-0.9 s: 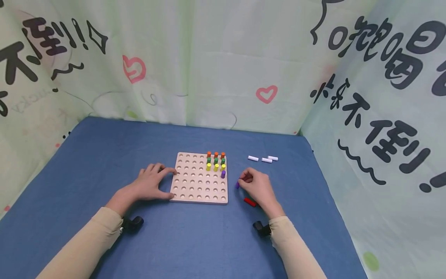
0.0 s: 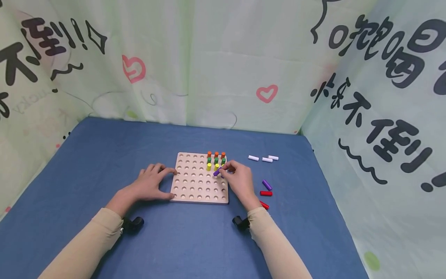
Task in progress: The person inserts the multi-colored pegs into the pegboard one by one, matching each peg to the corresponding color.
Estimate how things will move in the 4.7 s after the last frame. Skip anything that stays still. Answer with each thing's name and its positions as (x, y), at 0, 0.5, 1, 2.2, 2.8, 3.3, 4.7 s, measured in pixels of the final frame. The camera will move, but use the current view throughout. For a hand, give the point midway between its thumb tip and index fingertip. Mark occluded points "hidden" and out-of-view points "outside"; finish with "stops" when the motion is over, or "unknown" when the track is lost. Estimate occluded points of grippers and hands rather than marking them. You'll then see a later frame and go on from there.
purple peg: (267, 185) (267, 185) (267, 185) (267, 185) (267, 184) (267, 183) (246, 170)
right hand: (227, 169) (225, 171) (224, 172) (242, 174) (264, 177) (271, 181) (251, 168)

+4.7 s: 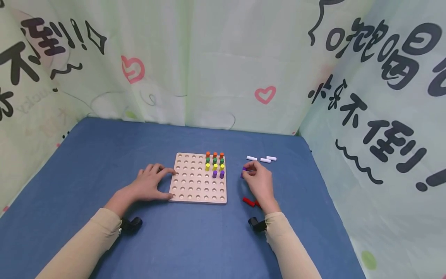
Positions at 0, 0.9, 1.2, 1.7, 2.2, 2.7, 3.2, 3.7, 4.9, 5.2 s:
purple peg: (245, 170) (218, 167) (214, 169) (208, 172) stops
right hand: (249, 169) (227, 165) (223, 166) (218, 169) (216, 171) (215, 173) (218, 172) (236, 163) (254, 161) (253, 162)

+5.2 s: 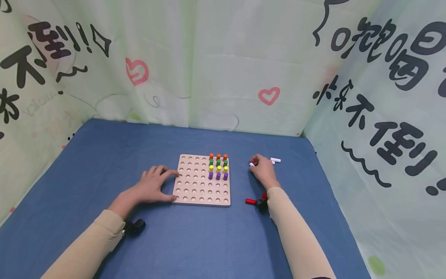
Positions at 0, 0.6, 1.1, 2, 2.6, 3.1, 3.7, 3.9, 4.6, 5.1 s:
white peg: (252, 164) (247, 162) (237, 168) (227, 182) stops
right hand: (256, 164) (252, 161) (243, 164) (234, 178) (231, 182) (236, 174) (256, 165) (265, 162) (272, 167) (274, 169)

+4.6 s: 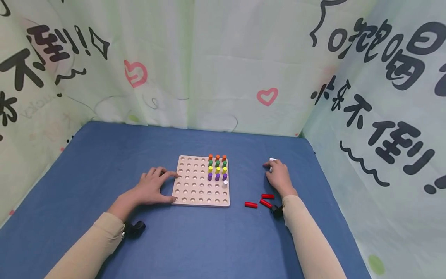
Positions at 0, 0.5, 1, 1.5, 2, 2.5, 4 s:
white peg: (270, 169) (271, 170) (265, 172) (267, 174) (255, 171) (239, 171) (219, 183)
right hand: (271, 168) (273, 169) (271, 171) (270, 172) (259, 170) (246, 167) (226, 180)

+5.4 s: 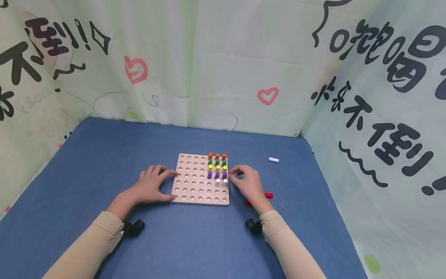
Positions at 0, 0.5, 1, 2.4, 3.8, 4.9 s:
white peg: (274, 160) (274, 160) hidden (271, 163) (226, 170) (209, 181)
right hand: (235, 174) (257, 163) (267, 160) (275, 161) (235, 167) (217, 178)

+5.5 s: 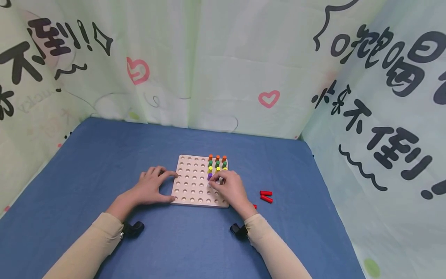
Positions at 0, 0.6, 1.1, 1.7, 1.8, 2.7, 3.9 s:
red peg: (266, 193) (266, 193) (266, 193) hidden hidden (271, 191) (237, 188)
right hand: (216, 182) (224, 178) (239, 175) (259, 183) (262, 184) (273, 192) (244, 186)

